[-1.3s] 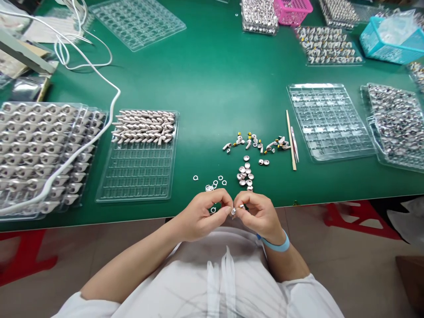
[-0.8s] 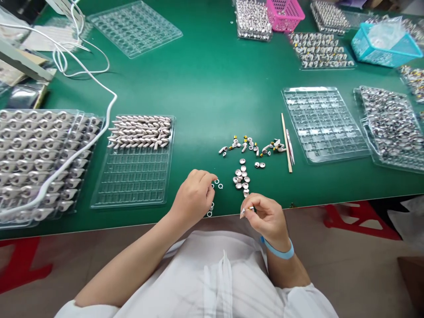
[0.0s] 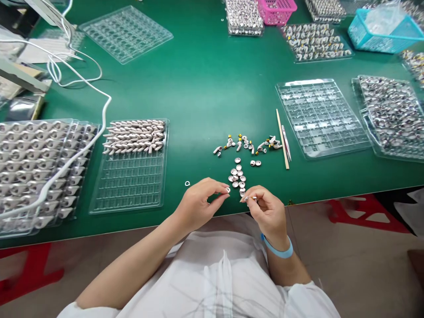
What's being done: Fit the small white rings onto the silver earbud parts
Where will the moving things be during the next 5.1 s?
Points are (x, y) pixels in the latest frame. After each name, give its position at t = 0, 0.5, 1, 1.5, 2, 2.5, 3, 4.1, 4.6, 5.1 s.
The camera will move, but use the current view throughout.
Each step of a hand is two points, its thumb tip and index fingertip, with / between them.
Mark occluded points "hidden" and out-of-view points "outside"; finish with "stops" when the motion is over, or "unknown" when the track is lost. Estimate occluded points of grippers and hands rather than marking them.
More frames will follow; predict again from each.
silver earbud part: (246, 199) (226, 208) (224, 210) (227, 201) (226, 201) (227, 205) (227, 205) (226, 198) (225, 200) (230, 196)
small white ring: (228, 189) (222, 206) (220, 209) (223, 201) (222, 202) (223, 204) (223, 205) hidden hidden hidden
left hand: (226, 194)/(227, 196) (220, 201)/(226, 197) (217, 204)/(228, 199) (225, 205)/(226, 199) (225, 204)/(227, 200) (222, 206)/(227, 203) (223, 206)/(228, 204) (228, 203)/(223, 199) (225, 204)/(221, 203) (228, 204)/(230, 196)
right hand: (251, 199)/(249, 205) (229, 211)/(224, 212) (229, 212)/(222, 215) (232, 203)/(231, 206) (231, 203)/(230, 206) (230, 205)/(232, 210) (231, 206)/(233, 211) (231, 203)/(226, 193) (230, 205)/(226, 198) (229, 203)/(228, 193)

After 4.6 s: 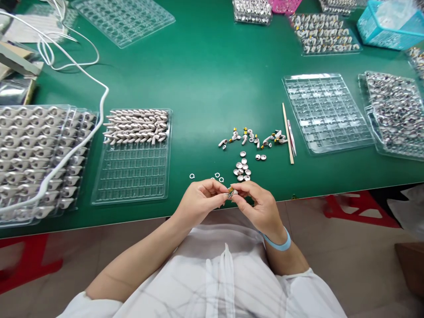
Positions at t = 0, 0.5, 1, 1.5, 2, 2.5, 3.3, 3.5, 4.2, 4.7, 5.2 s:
left hand: (232, 196)/(228, 196) (236, 196)/(237, 188) (234, 197)/(238, 191) (230, 199)/(239, 192) (228, 199)/(238, 193) (235, 196)/(236, 190) (235, 194)/(233, 194) (235, 194)/(231, 195) (236, 193)/(236, 191) (232, 194)/(230, 195) (232, 197)/(235, 195)

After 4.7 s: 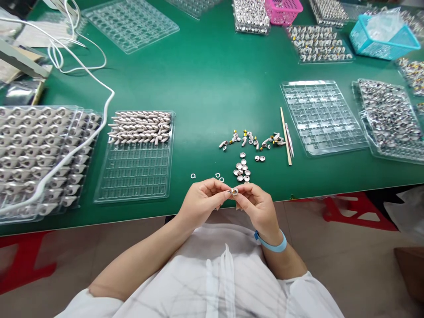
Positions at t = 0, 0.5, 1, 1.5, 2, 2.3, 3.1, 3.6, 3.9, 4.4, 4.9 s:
left hand: (232, 193)/(230, 194) (233, 195)/(235, 194) (232, 198)/(232, 192) (230, 195)/(231, 189) (230, 193)/(230, 188) (229, 191)/(231, 188) (231, 192)/(239, 187) (232, 196)/(243, 195) (234, 196)/(240, 196) (231, 193)/(237, 187) (227, 192)/(233, 189)

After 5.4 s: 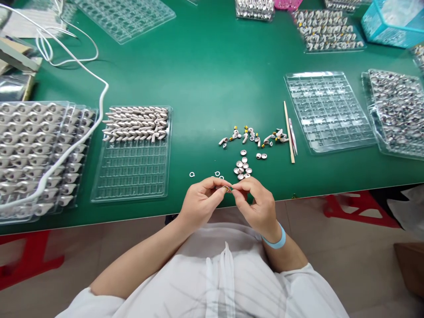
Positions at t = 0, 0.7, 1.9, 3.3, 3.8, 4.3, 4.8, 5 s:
left hand: (226, 189)/(230, 189) (225, 182)/(228, 182) (231, 188)/(234, 186) (231, 195)/(237, 191) (229, 194)/(235, 193) (231, 195)/(234, 192) (230, 195)/(230, 197) (231, 195)/(230, 199)
right hand: (236, 193)/(233, 191) (234, 202)/(234, 197) (236, 194)/(235, 190) (237, 192)/(235, 189) (234, 194)/(232, 191) (237, 196)/(231, 192) (236, 199)/(228, 191) (234, 204)/(228, 190)

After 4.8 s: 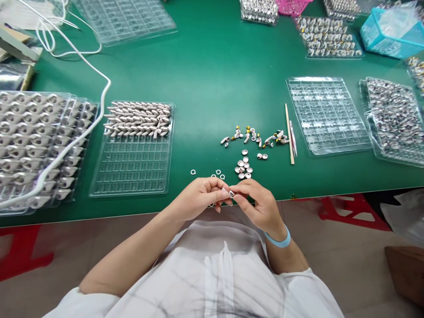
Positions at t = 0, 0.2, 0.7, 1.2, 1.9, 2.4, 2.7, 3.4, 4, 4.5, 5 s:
left hand: (232, 193)/(231, 195) (232, 193)/(231, 197) (234, 193)/(230, 201) (232, 192)/(232, 185) (226, 197)/(239, 195) (223, 197)/(236, 195) (222, 198)/(237, 195) (224, 198)/(236, 194) (225, 197)/(235, 195) stops
right hand: (237, 197)/(230, 189) (235, 202)/(230, 188) (234, 203)/(231, 193) (237, 196)/(236, 189) (238, 200)/(234, 191) (237, 201)/(236, 192) (236, 201)/(235, 192) (236, 200)/(233, 194) stops

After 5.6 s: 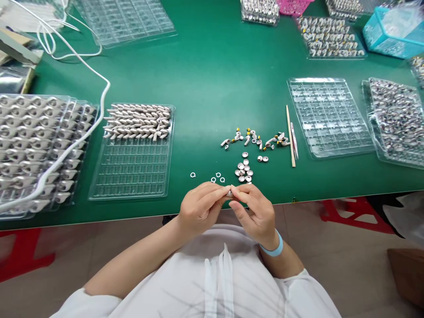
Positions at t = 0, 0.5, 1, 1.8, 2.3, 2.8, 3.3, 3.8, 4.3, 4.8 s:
left hand: (225, 196)/(234, 191) (225, 196)/(231, 192) (223, 199)/(237, 191) (225, 198)/(239, 188) (229, 202)/(233, 192) (231, 204)/(230, 191) (232, 202)/(229, 192) (232, 203)/(230, 193) (230, 198)/(227, 188) (230, 197)/(229, 196)

